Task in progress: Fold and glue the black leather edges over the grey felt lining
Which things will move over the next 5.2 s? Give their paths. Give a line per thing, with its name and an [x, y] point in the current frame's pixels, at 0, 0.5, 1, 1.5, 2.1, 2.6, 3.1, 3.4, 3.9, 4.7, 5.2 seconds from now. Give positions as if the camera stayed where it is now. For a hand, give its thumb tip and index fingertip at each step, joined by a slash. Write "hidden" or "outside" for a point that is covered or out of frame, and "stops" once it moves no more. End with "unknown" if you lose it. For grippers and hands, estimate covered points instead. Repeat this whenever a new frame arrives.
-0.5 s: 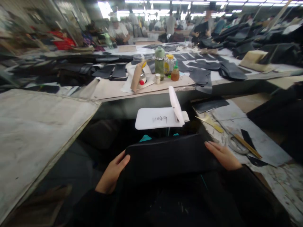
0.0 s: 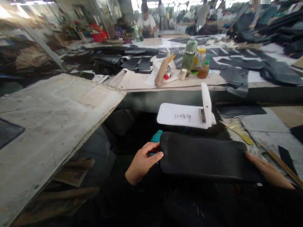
black leather bag: [208, 159] [191, 160] [190, 167] [248, 158] [225, 162] [233, 166] [241, 166] [239, 169] [236, 167] [238, 167] [234, 165]
left hand: [162, 153]/[163, 144] [157, 150]/[159, 144] [210, 150]/[207, 143] [262, 139]/[257, 129] [222, 125]/[220, 122] [230, 127]/[232, 118] [258, 132]/[257, 128] [265, 136]/[263, 135] [256, 136]/[253, 132] [241, 121]/[248, 130] [244, 133]/[245, 129]

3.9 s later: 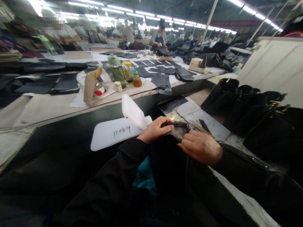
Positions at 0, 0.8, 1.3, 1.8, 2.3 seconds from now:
left hand: [175, 127]/[175, 123] [161, 121]/[170, 124] [167, 128]/[169, 124] [166, 127]/[168, 125] [165, 126]/[167, 124]
right hand: [180, 144]/[185, 146] [181, 128]/[182, 129] [177, 127]/[180, 129] [179, 126]/[178, 122] [187, 126]/[181, 122]

